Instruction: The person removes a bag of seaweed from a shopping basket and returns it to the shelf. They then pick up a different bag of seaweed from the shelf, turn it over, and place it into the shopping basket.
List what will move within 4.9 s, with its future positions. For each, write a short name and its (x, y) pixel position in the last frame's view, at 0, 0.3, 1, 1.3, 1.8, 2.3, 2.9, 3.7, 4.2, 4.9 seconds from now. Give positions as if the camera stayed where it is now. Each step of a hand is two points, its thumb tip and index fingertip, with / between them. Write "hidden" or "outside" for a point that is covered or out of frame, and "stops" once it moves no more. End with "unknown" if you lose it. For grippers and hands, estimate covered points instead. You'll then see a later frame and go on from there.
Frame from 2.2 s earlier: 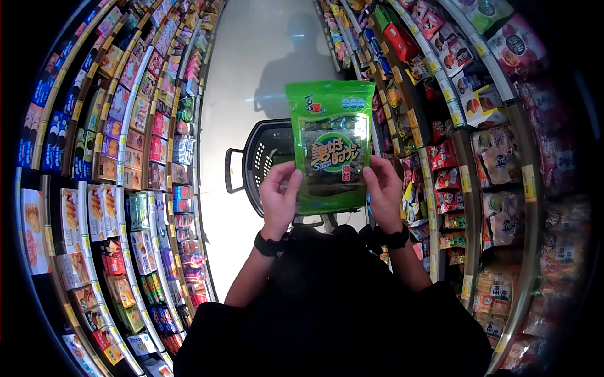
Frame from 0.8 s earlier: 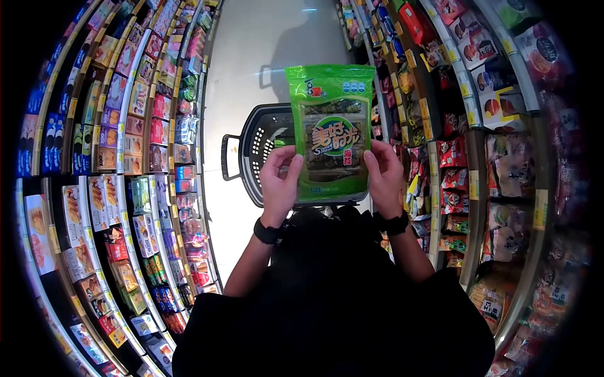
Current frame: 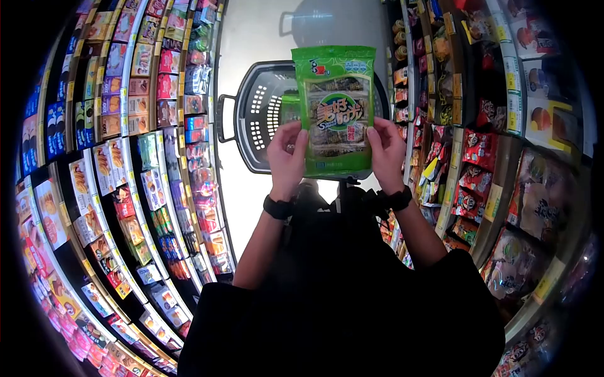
left hand: (305, 133)/(302, 125) (311, 130)/(309, 125) (320, 125)/(319, 121) (323, 125)/(321, 123) (326, 124)/(322, 123) (325, 124)/(321, 122) (308, 121)/(308, 119) (307, 145)/(312, 137) (356, 252)/(364, 244) (350, 353)/(354, 350)
right hand: (369, 130)/(370, 119) (363, 130)/(365, 124) (355, 127)/(358, 126) (350, 125)/(356, 125) (346, 126)/(356, 126) (347, 125)/(358, 125) (352, 127)/(355, 124) (363, 175)/(363, 165) (371, 287)/(374, 273) (343, 360)/(347, 355)

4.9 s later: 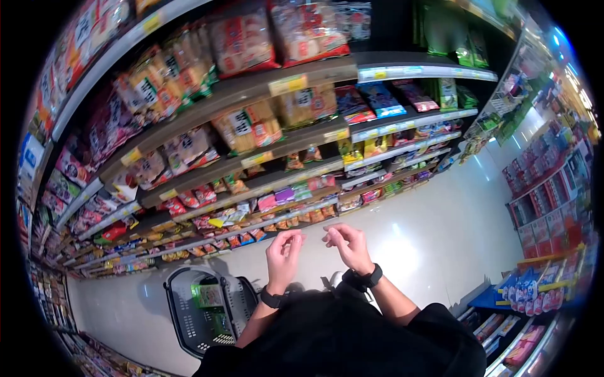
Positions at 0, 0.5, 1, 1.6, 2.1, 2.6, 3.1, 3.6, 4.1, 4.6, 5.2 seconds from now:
left hand: (297, 237)/(299, 232) (392, 217)/(392, 213) (453, 202)/(454, 200) (461, 173)/(463, 174) (485, 186)/(487, 187) (493, 162)/(493, 162) (474, 121)/(473, 120) (459, 77)/(457, 75) (456, 49)/(453, 47) (443, 35)/(431, 30) (439, 34)/(430, 26)
right hand: (331, 230)/(325, 229) (421, 220)/(415, 217) (468, 217)/(464, 214) (470, 189)/(467, 187) (491, 202)/(487, 201) (503, 180)/(497, 177) (488, 137)/(482, 137) (471, 90)/(465, 90) (464, 53)/(458, 53) (453, 39)/(452, 32) (456, 37)/(454, 31)

